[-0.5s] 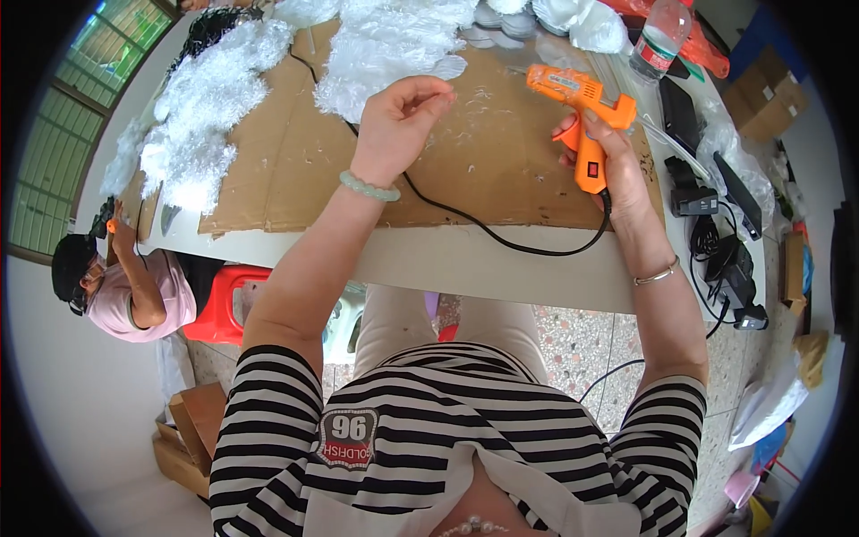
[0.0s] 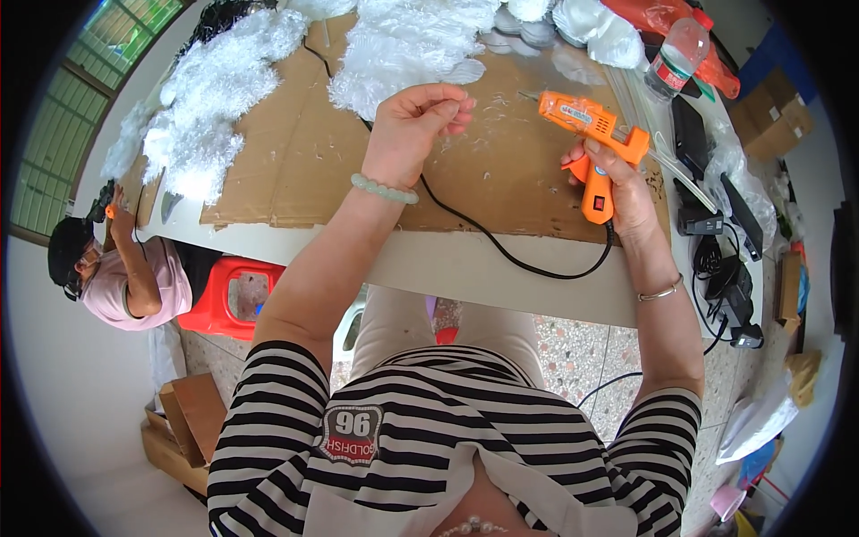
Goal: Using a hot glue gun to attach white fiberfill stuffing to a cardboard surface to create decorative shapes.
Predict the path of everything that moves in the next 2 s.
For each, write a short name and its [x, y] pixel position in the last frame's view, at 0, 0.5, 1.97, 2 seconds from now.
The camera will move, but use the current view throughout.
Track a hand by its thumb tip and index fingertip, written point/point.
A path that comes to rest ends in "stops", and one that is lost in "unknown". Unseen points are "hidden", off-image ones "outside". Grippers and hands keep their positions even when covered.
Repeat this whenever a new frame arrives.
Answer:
orange hot glue gun: [599, 128] [595, 131] [635, 117] [636, 116]
left hand: [454, 103]/[462, 96] [427, 84]/[426, 88] [524, 51]/[531, 49] [529, 46]/[534, 46]
right hand: [593, 141]/[578, 143] [592, 146]/[576, 140] [630, 119]/[613, 115] [631, 121]/[614, 116]

